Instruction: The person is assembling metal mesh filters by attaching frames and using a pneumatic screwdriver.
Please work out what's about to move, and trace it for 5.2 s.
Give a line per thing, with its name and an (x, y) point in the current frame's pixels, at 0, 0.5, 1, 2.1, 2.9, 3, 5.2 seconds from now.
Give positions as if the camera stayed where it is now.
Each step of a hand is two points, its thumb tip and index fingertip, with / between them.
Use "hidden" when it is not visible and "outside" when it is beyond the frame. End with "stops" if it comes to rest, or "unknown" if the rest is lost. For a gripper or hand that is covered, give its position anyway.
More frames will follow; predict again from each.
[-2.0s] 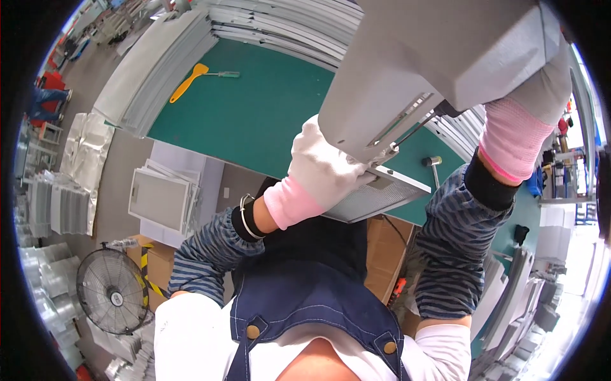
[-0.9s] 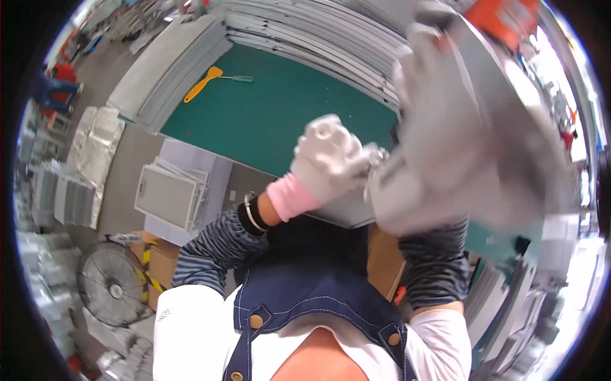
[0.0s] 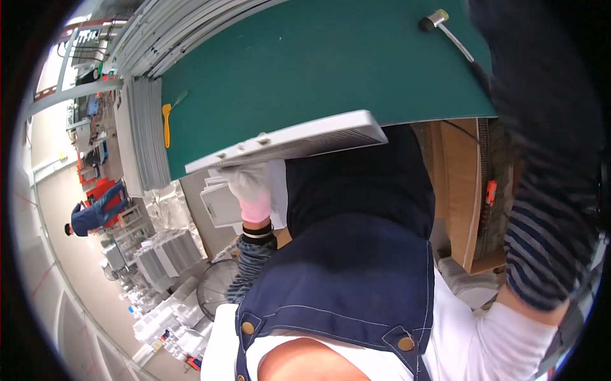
framed metal mesh filter: (296, 143) (202, 145) (270, 55) (179, 210) (187, 222) stops
notched metal mesh sheet: (125, 138) (125, 138) (125, 138) (125, 138) (125, 138) (125, 138) (248, 86)
left hand: (237, 168)/(230, 141) (205, 145)/(198, 135) (202, 135)/(216, 98) (161, 258)/(161, 236) (223, 233)/(231, 235) (216, 238)/(222, 242) (206, 14)/(222, 2)
right hand: (433, 160)/(435, 30) (264, 170)/(204, 148) (297, 19)/outside (356, 31)/(346, 30) unknown

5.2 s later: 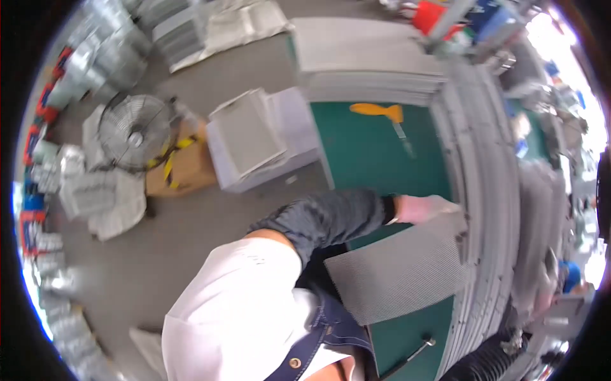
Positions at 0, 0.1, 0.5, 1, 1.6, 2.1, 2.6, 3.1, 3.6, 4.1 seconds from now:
notched metal mesh sheet: (401, 271) (387, 269) (384, 273) (393, 268) (446, 257) (426, 205) (369, 253) (369, 276) (354, 244) (359, 221)
coarse see-through metal mesh sheet: hidden hidden hidden hidden outside outside (403, 342) (388, 298) (387, 287) (378, 266)
left hand: (458, 221)/(460, 222) (446, 215)/(450, 218) (436, 228)/(444, 223) (469, 239)/(477, 241) (518, 242)/(514, 246) (505, 173)/(515, 168) (437, 233)/(444, 232) (445, 220)/(453, 235) (437, 232)/(439, 229) (433, 208)/(438, 204)
right hand: (553, 283)/(552, 272) (540, 261)/(540, 251) (528, 244)/(533, 231) unknown

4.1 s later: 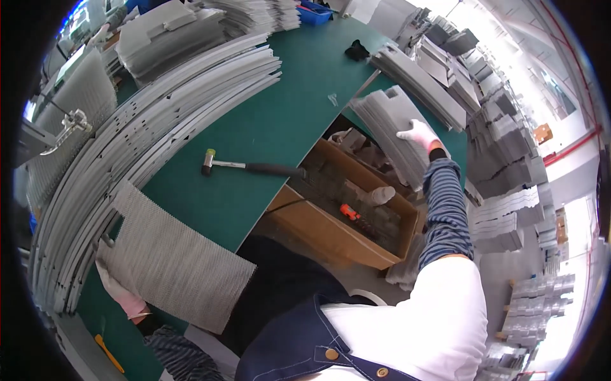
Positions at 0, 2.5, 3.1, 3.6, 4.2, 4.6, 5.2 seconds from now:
notched metal mesh sheet: (177, 262) (132, 300) (214, 327) (229, 299) (223, 290) (225, 282) (218, 282)
notched metal mesh sheet: (406, 129) (132, 302) hidden hidden hidden hidden hidden
left hand: (96, 270)/(95, 251) (73, 305)/(70, 292) (143, 333)/(128, 299) (174, 290)/(170, 282) (171, 277)/(167, 273) (174, 270)/(169, 265) (171, 270)/(166, 266)
right hand: (395, 132)/(407, 116) (183, 277)/(172, 259) (211, 268)/(200, 261) (249, 236)/(242, 230) (323, 170)/(332, 181) (310, 160)/(333, 171) (315, 170)/(341, 179)

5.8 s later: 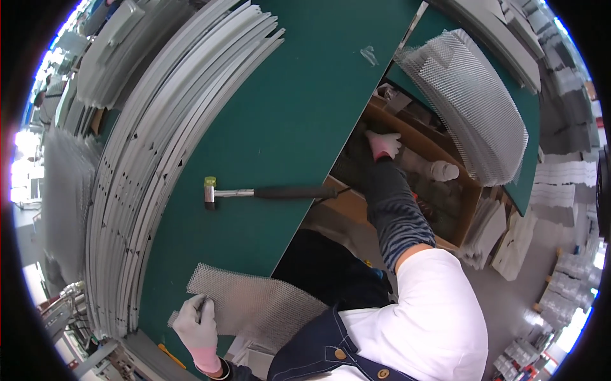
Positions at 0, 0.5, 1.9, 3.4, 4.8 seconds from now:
notched metal mesh sheet: (256, 305) (253, 311) (250, 303) (245, 324) (253, 321)
stack of olive plastic handles: (368, 148) (304, 102) (289, 91) stops
stack of olive plastic handles: hidden hidden hidden (253, 149) (210, 192)
left hand: (207, 306)/(202, 302) (207, 305)/(202, 299) (208, 298)/(202, 293) (209, 304)/(205, 301) (220, 289)/(197, 273)
right hand: (367, 132)/(400, 136) (309, 125)/(321, 55) (352, 118)/(370, 122) (245, 135)/(257, 117) (176, 266)/(171, 259)

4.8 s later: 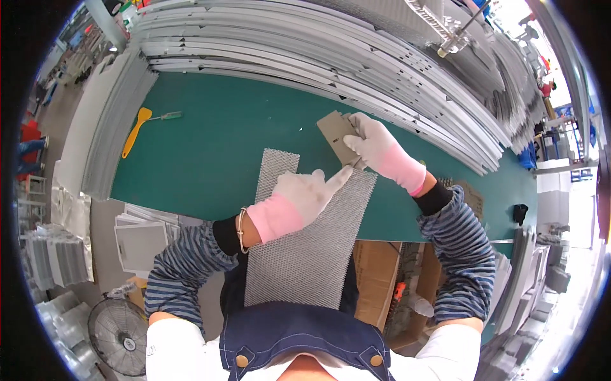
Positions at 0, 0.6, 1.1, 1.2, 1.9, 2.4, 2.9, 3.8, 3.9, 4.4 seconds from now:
notched metal mesh sheet: (304, 243) (305, 238) (305, 236) (305, 236) (306, 235) (299, 241) (309, 239) (309, 236) (315, 230) (297, 240)
olive plastic handle piece: (340, 137) (328, 160) (328, 154) (327, 159) (327, 168) (328, 181) (319, 180) (332, 177) (337, 181) (340, 185)
left hand: (324, 194)/(346, 168) (327, 202)/(345, 193) (297, 172)/(295, 166) (298, 172)/(298, 165) (300, 161)/(309, 146) (309, 171)/(316, 163) (303, 174)/(312, 167) (333, 192)/(333, 177) (329, 140)/(331, 112) (274, 161)/(284, 151)
right hand: (347, 142)/(340, 131) (337, 158)/(329, 149) (338, 154)/(332, 147) (338, 158)/(330, 150) (355, 186)/(352, 168) (332, 206)/(332, 192) (310, 198)/(322, 188) (361, 184)/(363, 182) (371, 189)/(371, 183) (421, 108)/(424, 87)

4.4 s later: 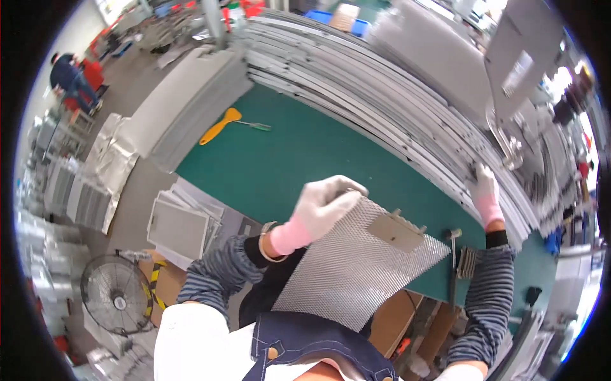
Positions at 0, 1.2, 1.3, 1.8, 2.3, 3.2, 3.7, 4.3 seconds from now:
notched metal mesh sheet: (348, 267) (358, 285) (355, 284) (358, 300) (363, 300) (368, 253) (281, 24) (348, 57)
olive plastic handle piece: (395, 231) (396, 250) (397, 253) (386, 267) (423, 276) (434, 203) hidden hidden
long aluminum frame strip: (430, 181) (379, 217) (380, 220) (381, 236) (411, 224) (413, 149) hidden hidden
left hand: (350, 199)/(358, 193) (349, 236)/(364, 222) (348, 231)/(362, 214) (329, 225)/(337, 195) (333, 262)/(338, 243) (336, 205)/(331, 210) (155, 9)/(189, 8) (167, 3)/(205, 1)
right hand: (468, 181)/(474, 163) (442, 252)/(432, 239) (442, 262)/(434, 247) (453, 291)/(445, 271) (428, 267)/(426, 246) (445, 203)/(448, 193) unknown

